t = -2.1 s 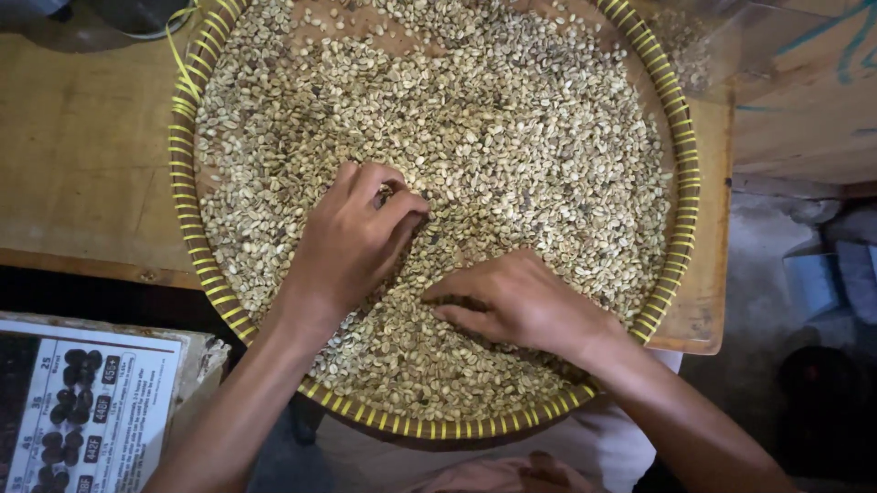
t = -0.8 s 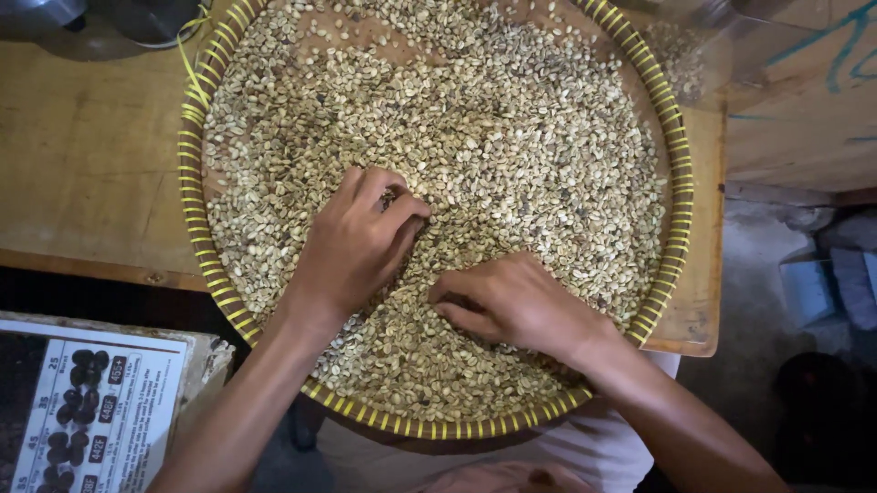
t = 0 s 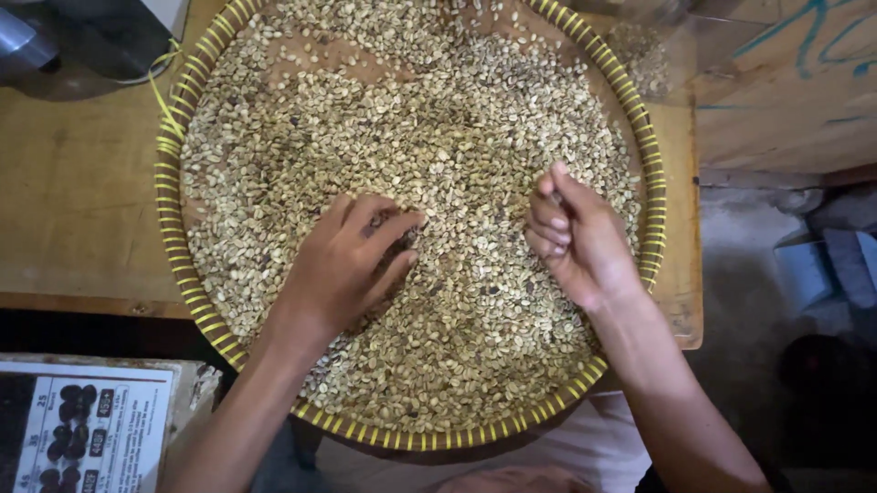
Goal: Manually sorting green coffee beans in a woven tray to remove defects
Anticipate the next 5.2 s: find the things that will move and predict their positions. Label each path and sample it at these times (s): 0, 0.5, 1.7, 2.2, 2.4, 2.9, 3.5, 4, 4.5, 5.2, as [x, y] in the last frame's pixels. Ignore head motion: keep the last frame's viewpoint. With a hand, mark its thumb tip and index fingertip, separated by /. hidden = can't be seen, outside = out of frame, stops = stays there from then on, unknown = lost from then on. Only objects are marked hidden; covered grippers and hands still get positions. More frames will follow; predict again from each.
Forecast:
left hand: [416, 250]/[418, 224] [415, 254]/[406, 248] [416, 256]/[414, 243] [426, 309]/[410, 293] [422, 301]/[413, 293] [399, 271]/[396, 268] [419, 279]/[410, 277] [432, 300]/[419, 282] [426, 286]/[415, 279] [427, 287]/[413, 280]
right hand: [559, 173]/[541, 185] [510, 148]/[525, 145] [490, 222]/[501, 211] [478, 239]/[480, 226] [479, 238]/[481, 227] [487, 229]/[487, 218] [478, 254]/[473, 250] [472, 266]/[464, 256] [486, 313]/[469, 298] [500, 304]/[492, 301]

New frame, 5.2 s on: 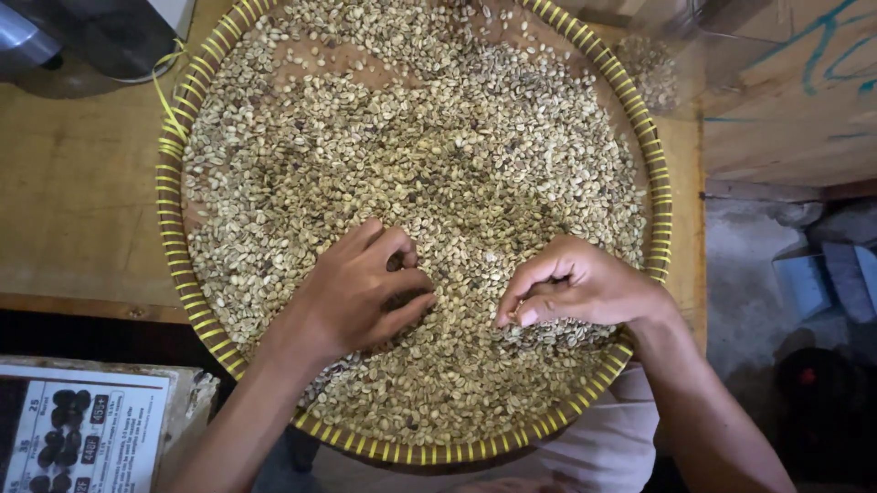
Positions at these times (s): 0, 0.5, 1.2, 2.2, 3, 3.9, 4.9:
left hand: [431, 299]/[417, 292] [422, 275]/[415, 268] [413, 259]/[410, 246] [414, 253]/[408, 248] [406, 249]/[414, 228] [408, 250]/[411, 213] [408, 252]/[412, 216]
right hand: [507, 321]/[498, 318] [579, 188]/[565, 205] [476, 267]/[487, 219] [494, 270]/[482, 253] [480, 253]/[452, 247] [524, 189]/[501, 189] [460, 180]/[452, 172]

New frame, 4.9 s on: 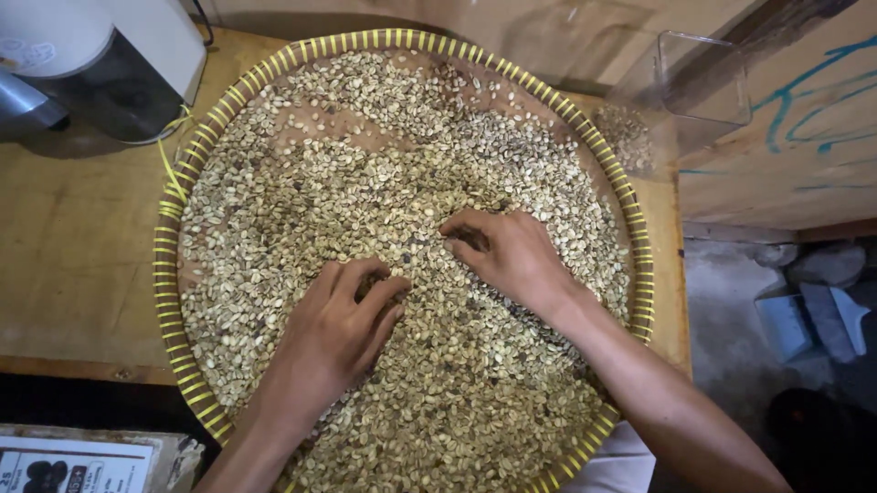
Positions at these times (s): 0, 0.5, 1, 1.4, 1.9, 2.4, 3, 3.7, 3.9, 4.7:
small handful of defective coffee beans: hidden hidden [500, 236] [575, 223] hidden hidden hidden hidden hidden hidden
left hand: [400, 315]/[404, 280] [400, 317]/[404, 280] [397, 312]/[405, 290] [398, 319]/[403, 296] [400, 325]/[405, 311] [394, 344]/[394, 341] [392, 353]/[394, 345] [399, 343]/[396, 337] [399, 325]/[388, 321] [396, 321]/[390, 305]
right hand: [451, 245]/[443, 235] [463, 246]/[455, 241] [515, 180]/[462, 194] [579, 170]/[557, 152] [565, 215]/[532, 186] [516, 268]/[503, 287] [482, 348]/[478, 333] [489, 340]/[484, 329] [496, 332]/[493, 321] [542, 286]/[551, 273]

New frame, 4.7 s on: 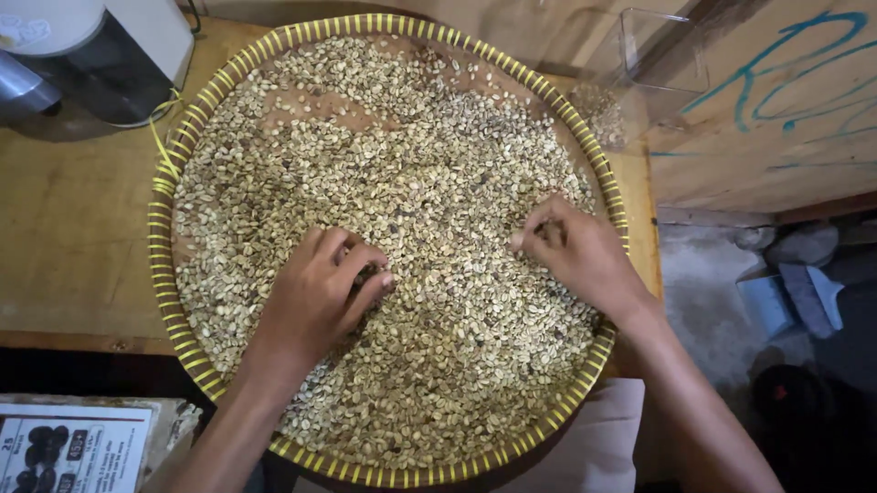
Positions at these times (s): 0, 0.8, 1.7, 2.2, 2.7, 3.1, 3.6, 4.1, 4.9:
left hand: [384, 279]/[378, 264] [376, 272]/[382, 245] [377, 259]/[373, 236] [393, 288]/[383, 242] [378, 278]/[380, 256] [382, 289]/[381, 270] [373, 287]/[373, 284] [380, 292]/[380, 287] [390, 316]/[390, 305]
right hand: [521, 244]/[529, 232] [462, 255]/[483, 243] [424, 202]/[402, 192] [412, 280]/[411, 267] [412, 284]/[402, 275] [409, 298]/[392, 292] [401, 303]/[395, 291] [417, 289]/[410, 281] [421, 250]/[419, 260]

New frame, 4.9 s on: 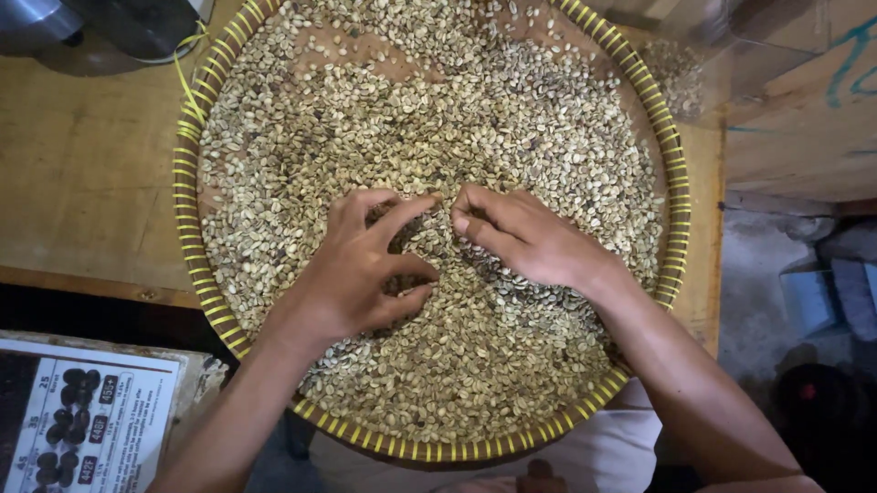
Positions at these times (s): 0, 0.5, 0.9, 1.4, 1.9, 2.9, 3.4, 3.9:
small handful of defective coffee beans: hidden hidden [490, 256] [509, 230] [599, 136] hidden hidden hidden
left hand: [425, 289]/[425, 278] [425, 249]/[424, 248] [433, 249]/[435, 240] [408, 221]/[418, 204] [432, 222]/[435, 185] [431, 243]/[434, 211] [428, 246]/[429, 219] [426, 245]/[428, 217]
right hand: [464, 221]/[459, 230] [469, 212]/[458, 228] [455, 223]/[437, 254] [486, 171]/[465, 220] [640, 64]/[588, 32] outside/[777, 47] outside outside

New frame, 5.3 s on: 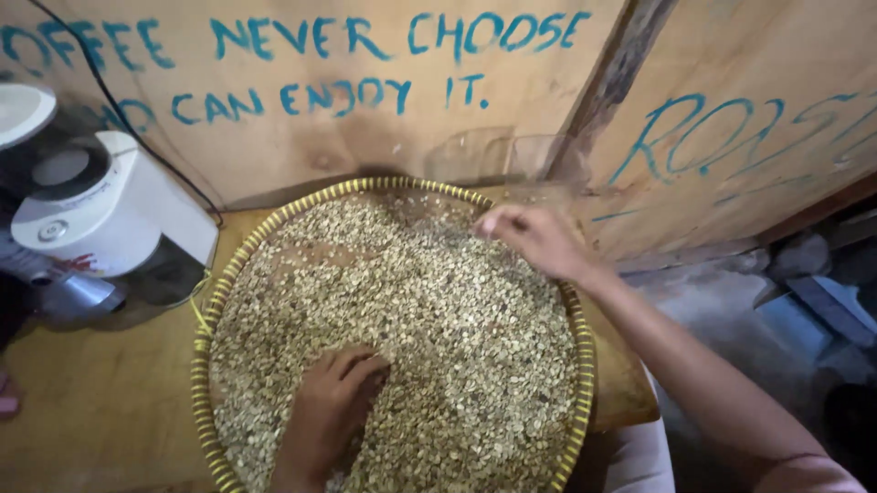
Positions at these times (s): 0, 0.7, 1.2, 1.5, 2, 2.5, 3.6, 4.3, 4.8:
left hand: [371, 390]/[386, 360] [313, 355]/[327, 338] [286, 355]/[302, 346] [260, 412]/[260, 387] [302, 416]/[272, 400] [361, 347]/[383, 328] [392, 481]/[357, 359] [391, 382]/[385, 340] [339, 435]/[339, 368]
right hand: [485, 226]/[475, 229] [373, 445]/[339, 375] [435, 398]/[413, 385] [470, 375]/[459, 322] [466, 364]/[483, 304] [417, 381]/[415, 322] [494, 421]/[447, 330] [403, 344]/[395, 290] [460, 396]/[408, 348]

